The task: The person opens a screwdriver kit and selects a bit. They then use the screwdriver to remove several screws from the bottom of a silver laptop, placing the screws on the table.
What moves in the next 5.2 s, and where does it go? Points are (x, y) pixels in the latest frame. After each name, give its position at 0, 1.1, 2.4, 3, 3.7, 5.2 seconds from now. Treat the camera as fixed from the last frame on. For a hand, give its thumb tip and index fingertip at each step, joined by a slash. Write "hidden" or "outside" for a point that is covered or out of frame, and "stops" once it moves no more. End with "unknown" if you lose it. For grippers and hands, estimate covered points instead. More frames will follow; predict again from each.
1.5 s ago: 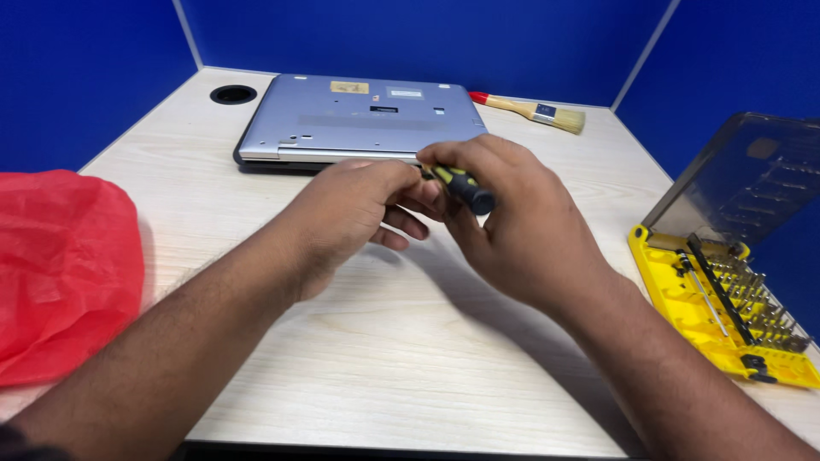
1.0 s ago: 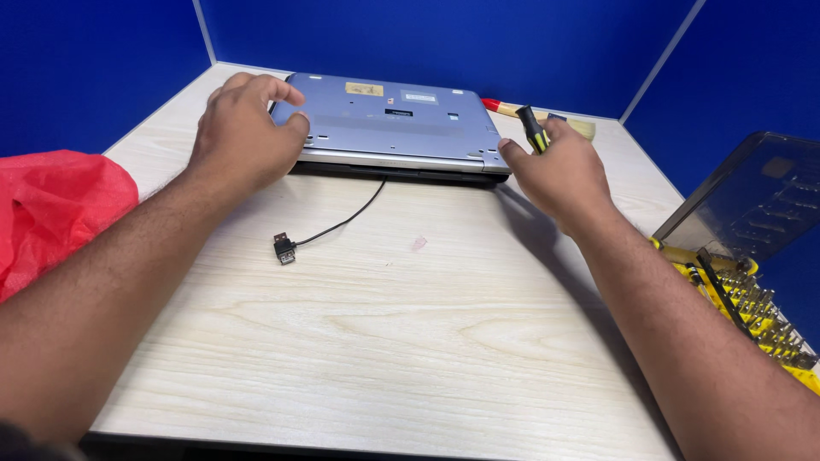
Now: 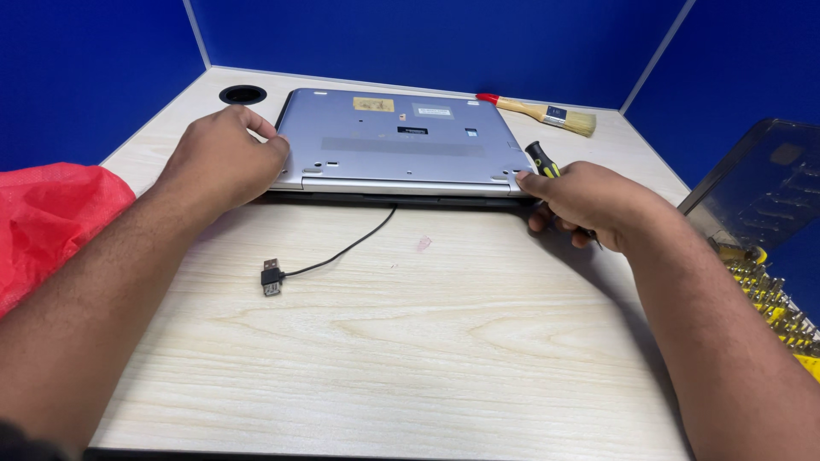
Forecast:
silver laptop: (401, 140) (428, 180) (430, 188) (431, 172) (427, 136) (425, 135)
black laptop cooling pad: (397, 200) (416, 253) (420, 260) (420, 260) (420, 260) (220, 91)
black and yellow screwdriver: (548, 170) (619, 226) (603, 169) (588, 162) (593, 136) (622, 148)
thin-tipped metal screwdriver bit: hidden (680, 283) (634, 245) hidden hidden hidden
left hand: (276, 147)/(265, 140) (292, 152)/(255, 222) (309, 158)/(283, 181) (312, 137)/(279, 175) (293, 111)/(274, 107) (114, 76)/(110, 89)
right hand: (520, 180)/(534, 222) (564, 232)/(610, 289) (570, 175)/(583, 202) (560, 173)/(576, 206) (579, 125)/(555, 155) (574, 143)/(548, 153)

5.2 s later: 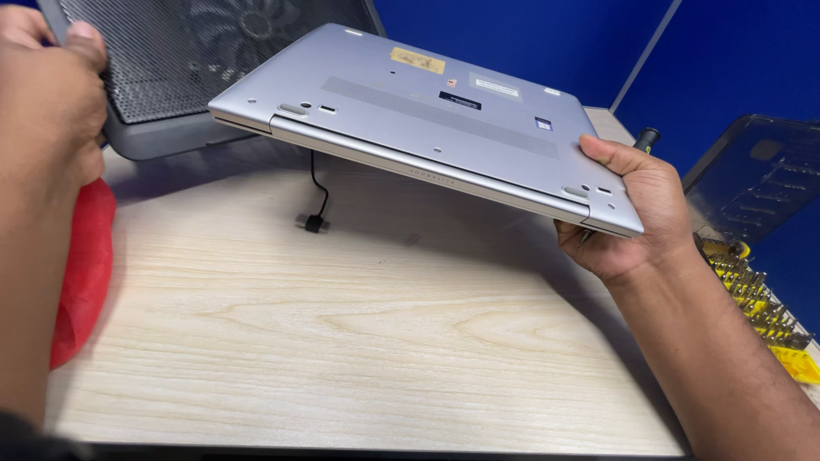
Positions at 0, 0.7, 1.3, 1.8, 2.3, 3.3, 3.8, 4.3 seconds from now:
silver laptop: (436, 118) (440, 141) (444, 157) (469, 153) (445, 180) (432, 220) (438, 231) (438, 238)
black laptop cooling pad: (205, 51) (128, 35) (127, 14) (154, 38) stops
black and yellow screwdriver: (642, 146) (638, 153) (637, 164) (662, 157) (630, 166) (572, 212) (585, 221) (558, 177)
left hand: (82, 27)/(77, 41) (33, 62)/(14, 81) (54, 58)/(14, 72) (272, 156)/(268, 146) (276, 106)/(259, 110) (319, 161)/(265, 193) (314, 172)/(264, 206) (359, 103)/(355, 110)
right hand: (592, 138)/(561, 147) (589, 153)/(555, 160) (585, 162)/(553, 169) (610, 152)/(576, 161) (582, 168)/(547, 178) (555, 222)/(596, 284) (559, 233)/(605, 297) (528, 203)/(553, 199)

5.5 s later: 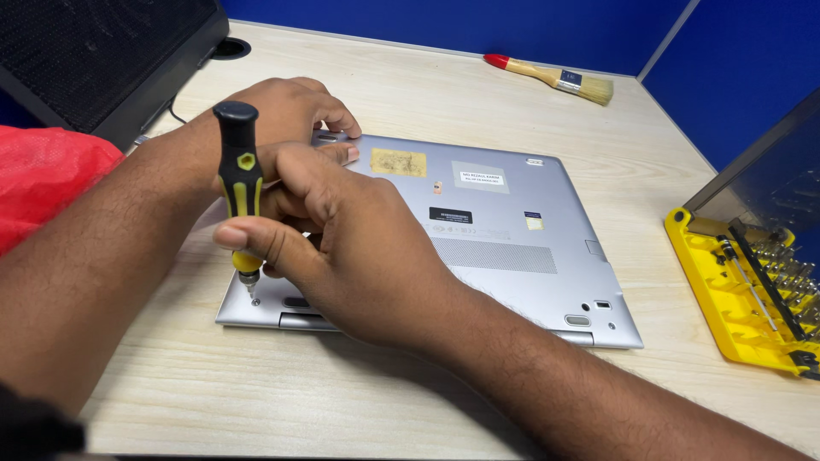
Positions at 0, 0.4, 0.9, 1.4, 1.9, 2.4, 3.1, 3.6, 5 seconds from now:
black and yellow screwdriver: (243, 195) (243, 198) (242, 197) (238, 205) (233, 211) (229, 217) (231, 214) (234, 215) (227, 211)
right hand: (225, 240)/(249, 213) (226, 245)/(258, 215) (230, 247)/(258, 218) (211, 260)/(251, 208) (214, 277)/(250, 224) (221, 280)/(246, 229) (224, 272)/(255, 241) (238, 260)/(227, 231) (238, 252)/(218, 220)

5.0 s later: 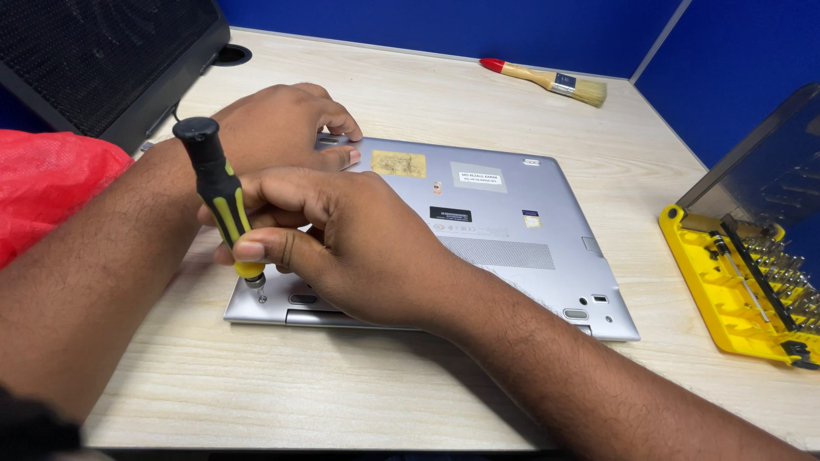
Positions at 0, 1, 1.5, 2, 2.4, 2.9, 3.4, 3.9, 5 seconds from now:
black and yellow screwdriver: (228, 209) (222, 213) (223, 215) (307, 128) (424, 127) (426, 129) (439, 151) (517, 208) (611, 275)
thin-tipped metal screwdriver bit: (261, 296) (263, 296) (263, 298) (280, 238) (405, 212) (408, 213) (445, 250) (529, 321) (586, 379)
left hand: (356, 162)/(346, 138) (356, 161)/(346, 139) (356, 160)/(346, 138) (355, 160)/(338, 160) (407, 69)/(416, 125) (434, 93)/(427, 144) (451, 118)/(433, 147) (539, 224)/(519, 227) (623, 251)/(624, 305)
right hand: (238, 248)/(219, 218) (232, 263)/(222, 227) (229, 269)/(225, 222) (308, 154)/(292, 135) (424, 115)/(403, 151) (434, 110)/(408, 155) (444, 176)/(425, 176) (522, 259)/(511, 232) (743, 351)/outside

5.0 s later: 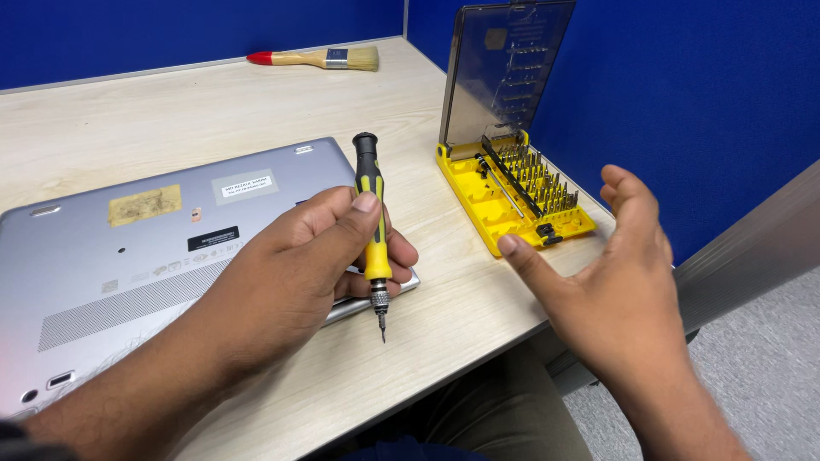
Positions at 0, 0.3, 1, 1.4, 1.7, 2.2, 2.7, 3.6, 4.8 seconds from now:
black and yellow screwdriver: (373, 224) (369, 227) (369, 229) (370, 230) (367, 220) (324, 218) (312, 235) stops
yellow screwdriver bit case with clear lid: (506, 177) (505, 175) (464, 201) (457, 199) stops
thin-tipped metal screwdriver bit: (382, 329) (380, 333) (381, 333) (377, 336) (399, 306) (429, 253) (416, 281) (424, 256) (421, 257)
left hand: (369, 199)/(398, 246) (364, 204)/(393, 250) (366, 209)/(396, 245) (370, 214)/(394, 247) (358, 217)/(386, 229) (350, 211)/(365, 236) (340, 209)/(329, 244) (338, 221)/(348, 235) (336, 222)/(344, 234)
right hand: (510, 242)/(624, 170) (486, 251)/(606, 172) (440, 291)/(551, 200) (442, 289)/(552, 200) (479, 251)/(533, 196) (530, 251)/(554, 263) (515, 262)/(541, 273) (501, 177)/(505, 179) (474, 175)/(481, 170)

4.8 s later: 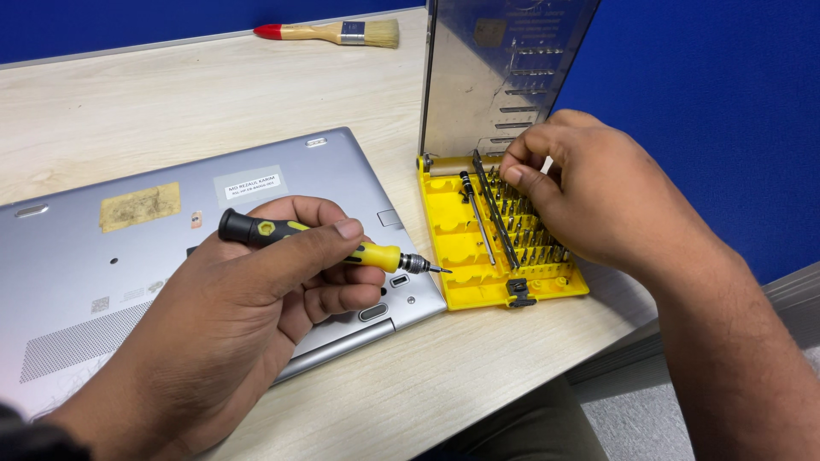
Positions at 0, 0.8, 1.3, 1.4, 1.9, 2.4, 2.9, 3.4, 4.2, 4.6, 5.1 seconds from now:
black and yellow screwdriver: (320, 242) (321, 242) (320, 240) (320, 240) (298, 233) (261, 207) (273, 215) (248, 206) (278, 268) (267, 259) (253, 260)
thin-tipped metal screwdriver bit: (441, 270) (440, 270) (438, 268) (438, 268) (421, 253) (390, 253) (396, 262) (407, 241) (398, 254) (379, 231) (355, 203)
left hand: (341, 229)/(351, 240) (344, 226)/(355, 240) (339, 223)/(355, 239) (339, 223)/(355, 240) (319, 208)/(332, 223) (268, 154)/(296, 188) (286, 169)/(299, 190) (241, 152)/(286, 195) (381, 261)/(356, 277) (358, 238)/(349, 262) (326, 221)/(332, 239)
right hand: (503, 170)/(511, 163) (520, 168)/(516, 161) (500, 180)/(510, 176) (498, 180)/(511, 177) (524, 115)/(524, 136) (439, 241)/(402, 267) (407, 262)/(399, 273) (432, 253)/(424, 259) (432, 263)/(431, 250) (513, 169)/(520, 168) (482, 168)/(493, 161)

